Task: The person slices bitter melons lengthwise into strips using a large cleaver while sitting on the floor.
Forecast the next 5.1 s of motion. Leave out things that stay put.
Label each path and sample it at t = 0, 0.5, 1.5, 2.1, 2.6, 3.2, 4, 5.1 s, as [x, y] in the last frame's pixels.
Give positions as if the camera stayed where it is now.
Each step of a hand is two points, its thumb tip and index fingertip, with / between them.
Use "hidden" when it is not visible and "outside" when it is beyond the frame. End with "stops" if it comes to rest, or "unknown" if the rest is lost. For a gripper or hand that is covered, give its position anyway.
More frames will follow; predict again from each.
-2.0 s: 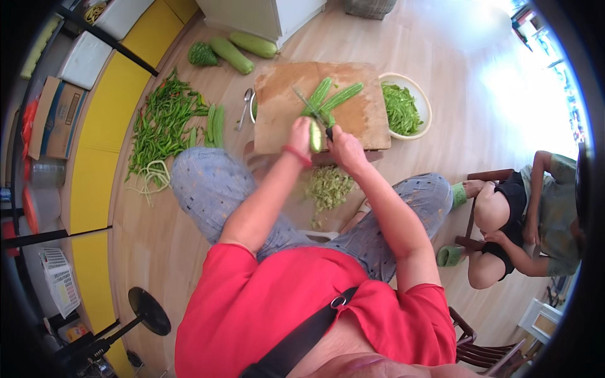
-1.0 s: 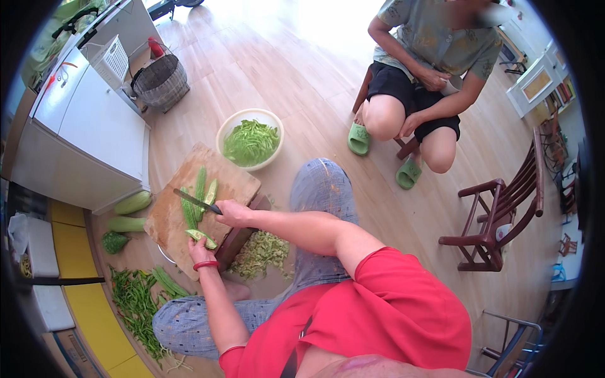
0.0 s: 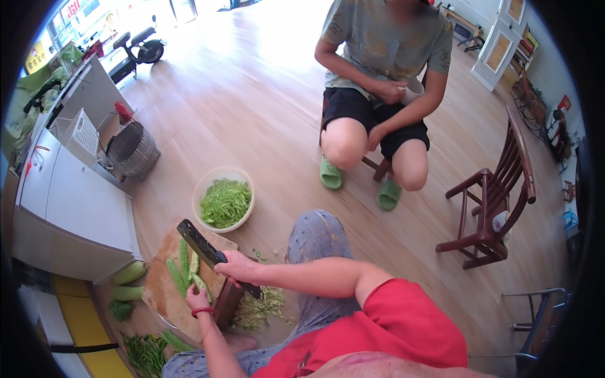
large black cleaver: [208, 251] [211, 249] [212, 256] [213, 259] [212, 258] [215, 256] [194, 265] [205, 261]
left hand: [204, 288]/[196, 283] [195, 281]/[185, 273] [201, 324]/[192, 311] [206, 323]/[198, 310] [207, 324]/[198, 312] [197, 314]/[191, 303] [193, 370]/[194, 369] [186, 353]/[188, 355]

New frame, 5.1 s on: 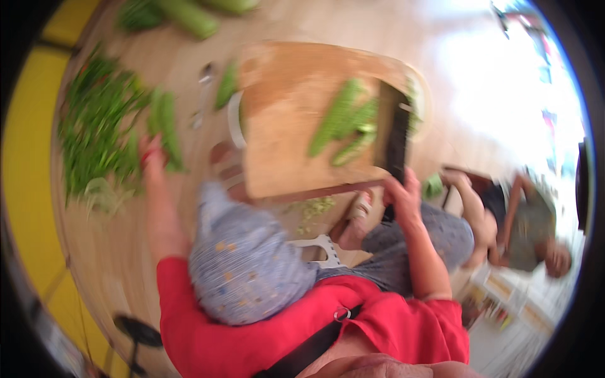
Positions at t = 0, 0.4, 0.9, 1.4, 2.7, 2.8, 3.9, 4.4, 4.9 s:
large black cleaver: [393, 142] [402, 144] [395, 139] [396, 140] [418, 153] [423, 155] [397, 169] [403, 164] [424, 161]
short bitter melon: hidden hidden hidden hidden hidden hidden hidden [354, 233] [354, 179]
long curved bitter melon: hidden hidden hidden hidden [279, 87] [303, 100] [339, 120] stops
left hand: [157, 135]/[153, 137] [159, 124]/[154, 124] [148, 128]/[144, 128] [144, 128]/[141, 128] [238, 106]/[232, 108] [275, 121]/[272, 122] [365, 210]/[366, 210] [374, 222]/[369, 214] [363, 191]/[353, 176]
right hand: [387, 177]/[387, 174] [396, 184]/[396, 178] [390, 181]/[390, 173] [392, 185]/[392, 180] [409, 177]/[406, 172] [409, 183]/[408, 181] [381, 207]/[384, 194] [387, 200]/[390, 188] [412, 199]/[415, 189]

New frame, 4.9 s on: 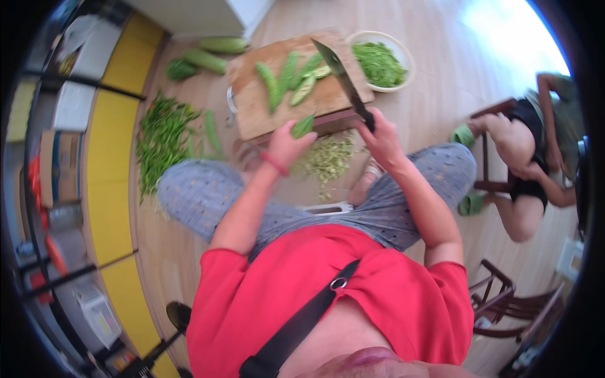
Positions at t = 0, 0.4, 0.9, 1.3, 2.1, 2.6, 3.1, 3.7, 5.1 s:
large black cleaver: [346, 83] [311, 129] [312, 133] [332, 110] [310, 128] [327, 117] [345, 107] [346, 101] [289, 135]
short bitter melon: [302, 127] [289, 128] [312, 151] [267, 117] [281, 130] [289, 126] [312, 127] [322, 157] [266, 100]
left hand: [313, 135]/[305, 127] [300, 135]/[292, 127] [317, 157]/[308, 143] [257, 106]/[265, 109] [285, 125]/[284, 121] [286, 114]/[290, 114] [295, 122]/[303, 115] [325, 156]/[327, 142] [246, 91]/[261, 92]
right hand: [355, 123]/[361, 116] [340, 161]/[342, 148] [336, 161]/[341, 154] [341, 143]/[347, 144] [321, 162]/[327, 157] [329, 146]/[333, 146] [343, 127]/[342, 136] [342, 130]/[349, 135] [318, 172]/[319, 154]

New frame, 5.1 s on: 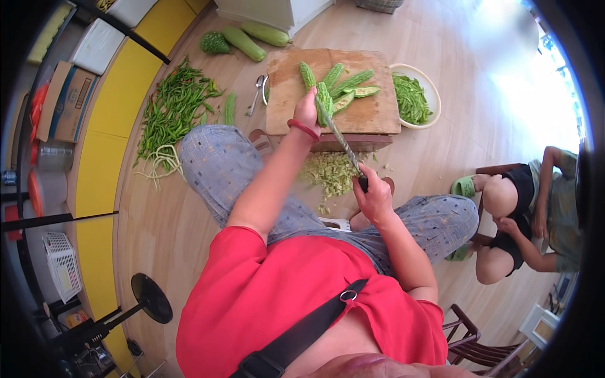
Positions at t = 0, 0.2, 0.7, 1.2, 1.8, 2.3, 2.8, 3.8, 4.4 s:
large black cleaver: [340, 142] [339, 146] [336, 142] [334, 121] [330, 109] [322, 91] [325, 91] [386, 97] [389, 104]
short bitter melon: [323, 103] [325, 101] [324, 104] [330, 99] [335, 105] [334, 104] [331, 99] [359, 98] [359, 98]
long curved bitter melon: [308, 77] [308, 77] [308, 77] [308, 77] [308, 77] [308, 77] [308, 77] [308, 77] [309, 94]
left hand: [309, 87]/[322, 94] [314, 87]/[323, 92] [311, 89]/[317, 89] [314, 87]/[321, 91] [320, 93]/[328, 96] [323, 91]/[331, 93] [318, 85]/[325, 90] [350, 84]/[341, 80] [323, 90]/[322, 74]
right hand: [354, 183]/[361, 167] [355, 186]/[362, 167] [352, 184]/[359, 165] [350, 160]/[356, 146] [346, 140]/[353, 135] [338, 123]/[344, 119] [337, 121]/[344, 117] [377, 112]/[380, 116] [381, 119]/[381, 122]

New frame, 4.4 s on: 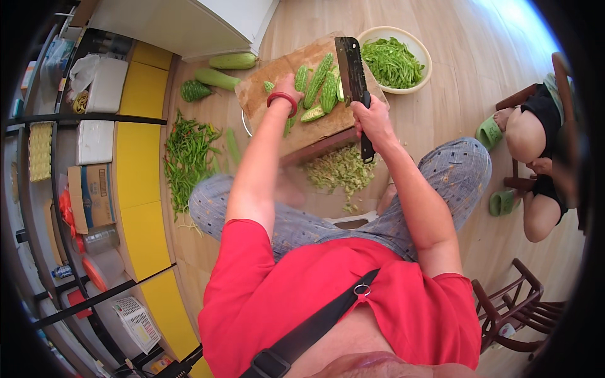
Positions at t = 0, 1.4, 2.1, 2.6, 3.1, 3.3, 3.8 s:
large black cleaver: [355, 85] [291, 126] [300, 155] [303, 151] [309, 149] [326, 138] [356, 96]
long curved bitter melon: [285, 106] [256, 159] [251, 188] [239, 157] [268, 153] [269, 149] [324, 178]
left hand: [299, 94]/[291, 80] [252, 136]/[264, 139] [243, 164]/[257, 161] [240, 139]/[231, 142] [267, 132]/[269, 128] [255, 130]/[276, 124] [333, 152]/[345, 146]
right hand: [355, 105]/[356, 107] [322, 154]/[325, 144] [319, 177]/[326, 175] [322, 183]/[327, 180] [322, 175]/[325, 176] [332, 163]/[335, 163] [351, 126]/[360, 128]

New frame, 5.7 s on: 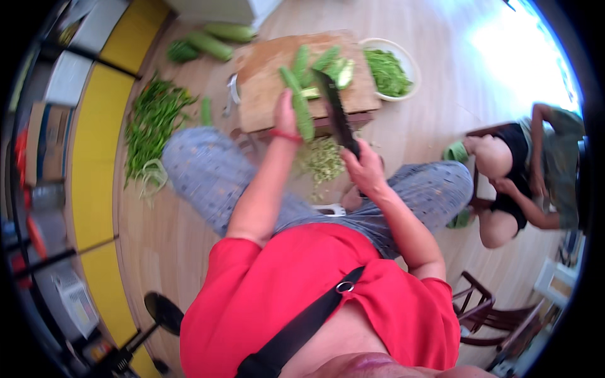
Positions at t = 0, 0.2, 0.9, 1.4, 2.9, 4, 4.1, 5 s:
large black cleaver: [337, 112] [331, 140] [313, 154] [304, 146] [275, 91] [300, 85] [326, 76] [346, 93]
long curved bitter melon: [300, 104] [295, 103] [284, 103] [286, 103] [296, 110] [259, 89] [274, 73] [285, 86]
left hand: [283, 91]/[296, 95] [277, 91]/[288, 94] [265, 91]/[278, 95] [271, 93]/[284, 99] [291, 94]/[302, 93] [267, 98]/[261, 92] [279, 91]/[271, 79] [225, 154]/[220, 157]
right hand: [345, 152]/[348, 148] [343, 175]/[348, 162] [339, 188]/[341, 170] [328, 183]/[332, 163] [314, 117]/[318, 111] [317, 109]/[321, 112] [339, 103]/[345, 108] [354, 121]/[358, 123]

